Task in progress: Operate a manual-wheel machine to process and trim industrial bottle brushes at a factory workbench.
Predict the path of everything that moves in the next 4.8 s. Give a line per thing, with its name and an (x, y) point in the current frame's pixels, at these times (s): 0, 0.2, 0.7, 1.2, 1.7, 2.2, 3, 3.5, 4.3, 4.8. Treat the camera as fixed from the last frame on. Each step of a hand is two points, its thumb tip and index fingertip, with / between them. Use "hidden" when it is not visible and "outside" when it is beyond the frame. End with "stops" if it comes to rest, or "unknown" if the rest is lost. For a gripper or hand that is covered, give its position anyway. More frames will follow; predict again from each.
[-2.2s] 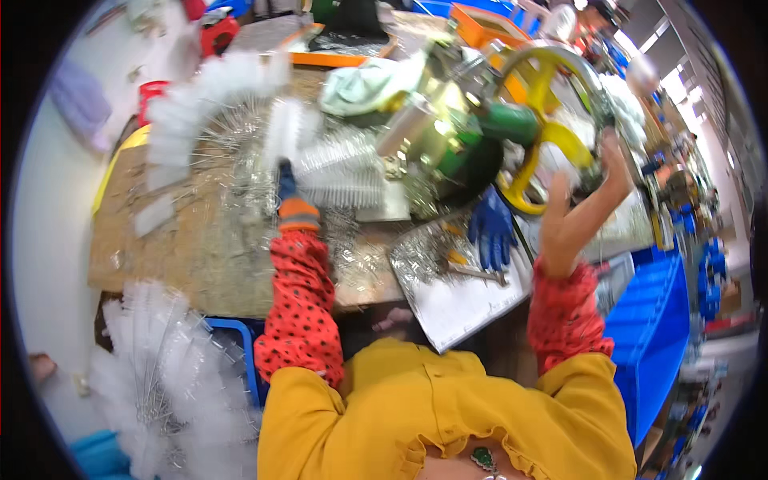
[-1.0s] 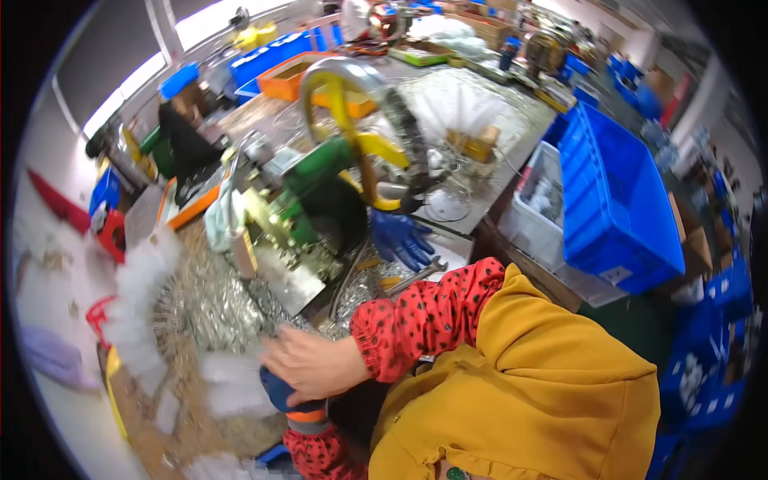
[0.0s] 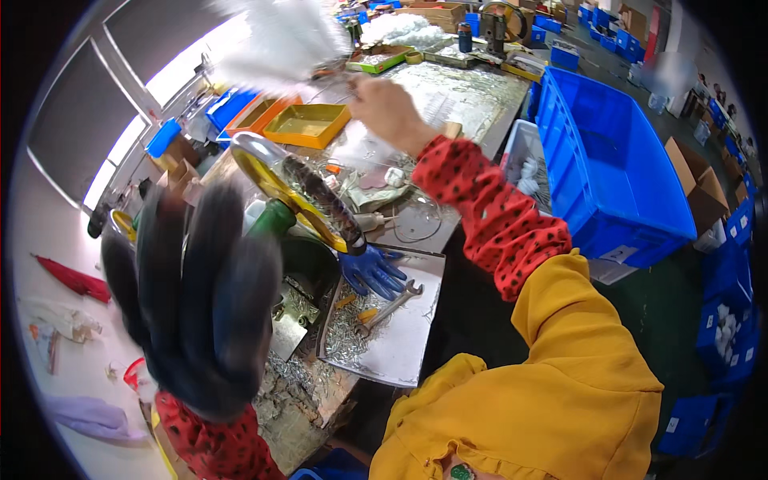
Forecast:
bunch of white bottle brushes: (286, 42) (366, 79) (410, 105) (338, 163) stops
bunch of white bottle brushes: (172, 335) (172, 335) (172, 335) (172, 335) (170, 337) (176, 336) (190, 374) (235, 434) stops
bunch of white bottle brushes: (173, 386) (173, 386) (173, 386) (173, 386) (181, 394) (185, 395) (180, 424) stops
left hand: (240, 269)/(238, 220) (183, 379)/(148, 375) (228, 411)/(211, 417) (210, 367)/(205, 358) (227, 358)/(227, 358) (232, 360)/(230, 362) (224, 397)/(203, 378) (297, 411)/(277, 388) (189, 399)/(181, 392) (220, 393)/(199, 379)
right hand: (352, 107)/(351, 91) (389, 129)/(393, 128) (433, 122)/(443, 114) (262, 362)/(241, 352) (206, 358)/(200, 311) (215, 329)/(206, 301) (246, 387)/(249, 385) (272, 392)/(307, 419) (225, 408)/(204, 380) (175, 405)/(174, 399)

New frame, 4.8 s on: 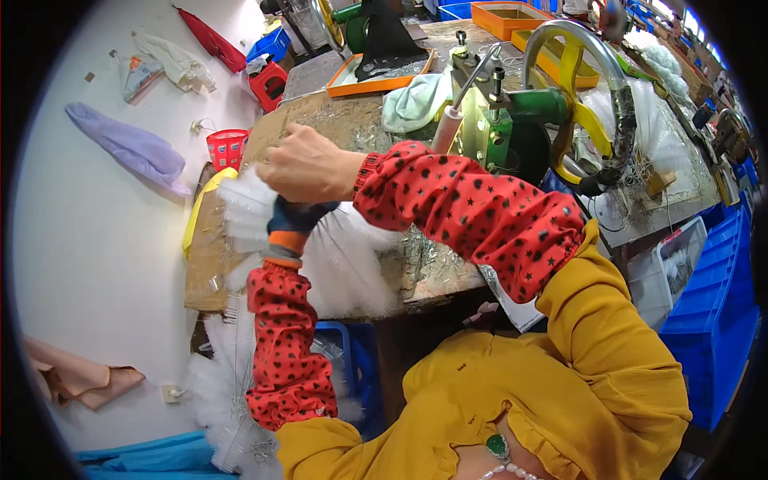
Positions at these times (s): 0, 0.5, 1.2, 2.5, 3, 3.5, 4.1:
yellow-spoked metal handwheel: (576, 108) (576, 108) (576, 108) (576, 108) (576, 108) (580, 106) (597, 115)
bunch of white bottle brushes: (336, 250) (286, 280) (379, 246) (403, 270) (404, 268) (403, 258) (395, 248)
left hand: (337, 203)/(323, 175) (212, 226)/(217, 211) (314, 245)/(322, 233) (340, 235)/(348, 222) (340, 228)/(351, 224) (339, 218)/(354, 220) (336, 194)/(348, 198)
right hand: (277, 181)/(281, 174) (229, 261)/(193, 213) (400, 214)/(407, 162) (396, 220)/(386, 172) (404, 245)/(387, 218) (592, 140)/(627, 109) (611, 71)/(614, 57)

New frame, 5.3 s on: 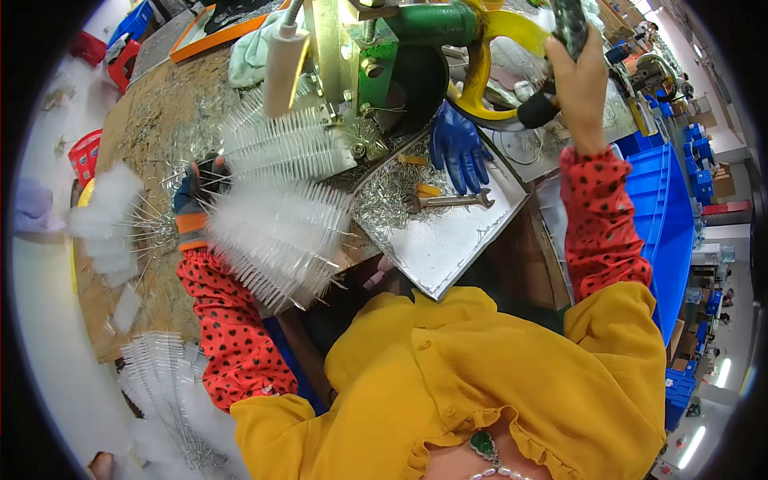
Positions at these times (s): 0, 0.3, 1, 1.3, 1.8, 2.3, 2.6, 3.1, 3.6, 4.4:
bunch of white bottle brushes: (276, 202) (281, 201) (281, 196) (277, 194) (275, 180) (281, 209) (271, 192) (272, 186) (277, 175) (250, 198)
left hand: (187, 167)/(208, 160) (188, 168)/(207, 155) (191, 154)/(216, 145) (185, 163)/(206, 151) (186, 156)/(204, 147) (204, 176)/(215, 168) (195, 166)/(206, 161) (193, 153)/(206, 149) (200, 140)/(214, 137) (151, 176)/(166, 156)
right hand: (549, 38)/(561, 30) outside (539, 82)/(561, 75) (558, 16)/(575, 5) outside outside (532, 96)/(558, 88) outside outside (528, 59)/(549, 48)

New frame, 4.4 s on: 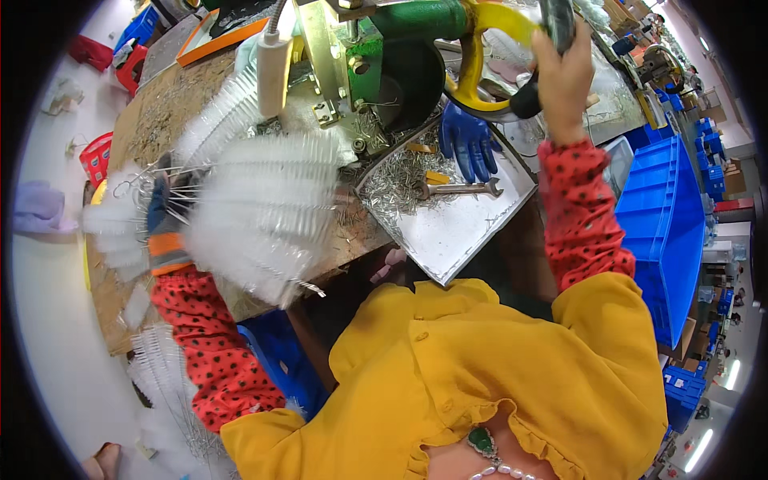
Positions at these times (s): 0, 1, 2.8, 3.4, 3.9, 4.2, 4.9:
yellow-spoked metal handwheel: (504, 24) (506, 24) (496, 3) (507, 13) (507, 12) (515, 16) (514, 13)
bunch of white bottle brushes: (254, 194) (286, 210) (282, 182) (299, 186) (288, 197) (283, 189) (285, 187)
left hand: (157, 177)/(172, 158) (208, 197)/(230, 185) (207, 161)/(219, 143) (204, 179)/(206, 147) (197, 188)/(193, 177) (192, 177)/(189, 170) (192, 180)/(187, 173)
right hand: (521, 40)/(541, 28) (286, 225)/(263, 185) (515, 59)/(546, 49) (531, 70)/(554, 64) (539, 49)/(552, 48) outside outside

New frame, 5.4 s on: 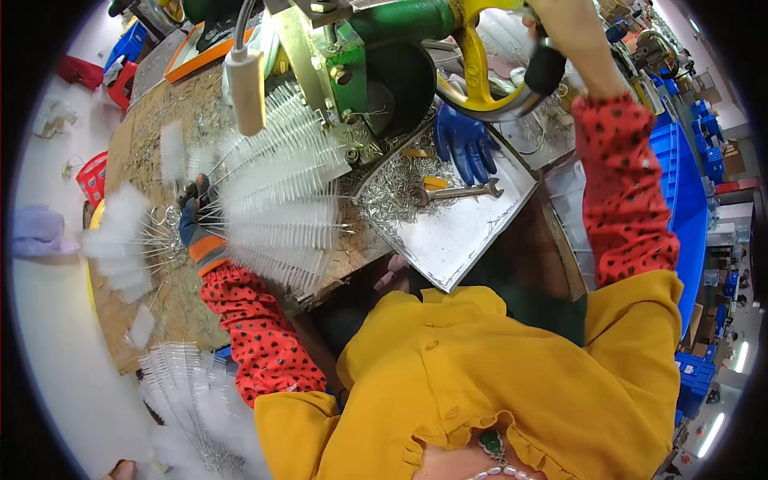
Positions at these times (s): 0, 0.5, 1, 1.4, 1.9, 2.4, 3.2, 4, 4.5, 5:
yellow-spoked metal handwheel: (490, 22) (499, 24) (487, 25) (484, 19) (514, 20) (491, 22) (495, 20) (475, 17) (487, 19) (490, 12)
bunch of white bottle brushes: (274, 194) (274, 189) (280, 203) (271, 201) (278, 186) (282, 206) (269, 201) (261, 198) (263, 185) (262, 171)
left hand: (190, 208)/(180, 198) (191, 193)/(180, 183) (196, 196)/(201, 184) (188, 205)/(193, 194) (190, 194)/(196, 183) (216, 206)/(224, 195) (194, 200)/(208, 186) (187, 190)/(197, 180) (219, 183)/(210, 171) (205, 177)/(207, 170)
right hand: outside outside (519, 31)/(530, 30) outside outside (514, 68)/(534, 61) (507, 85)/(532, 76) outside (528, 33)/(542, 29) outside

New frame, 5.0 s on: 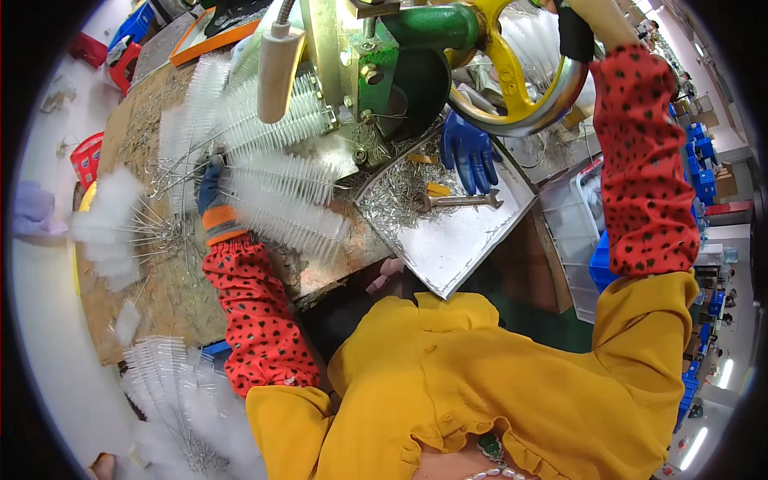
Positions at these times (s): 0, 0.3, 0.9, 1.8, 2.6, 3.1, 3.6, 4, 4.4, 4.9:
yellow-spoked metal handwheel: (511, 34) (513, 37) (508, 40) (502, 37) (515, 38) (513, 40) (517, 37) (530, 36) (519, 28) (507, 28)
bunch of white bottle brushes: (266, 162) (269, 164) (245, 183) (274, 195) (275, 169) (274, 167) (261, 154) (265, 145) (257, 136) (253, 138)
left hand: (209, 162)/(212, 156) (215, 160)/(214, 155) (195, 162)/(197, 154) (226, 199)/(229, 187) (221, 169)/(222, 165) (214, 167)/(222, 165) (205, 154)/(216, 160) (205, 151)/(207, 152) (200, 148)/(190, 149) (203, 151)/(191, 149)
right hand: outside outside (547, 48)/(558, 48) (519, 92)/(537, 89) outside (527, 85)/(541, 82) outside (565, 3)/(574, 2) (560, 30)/(573, 32) outside

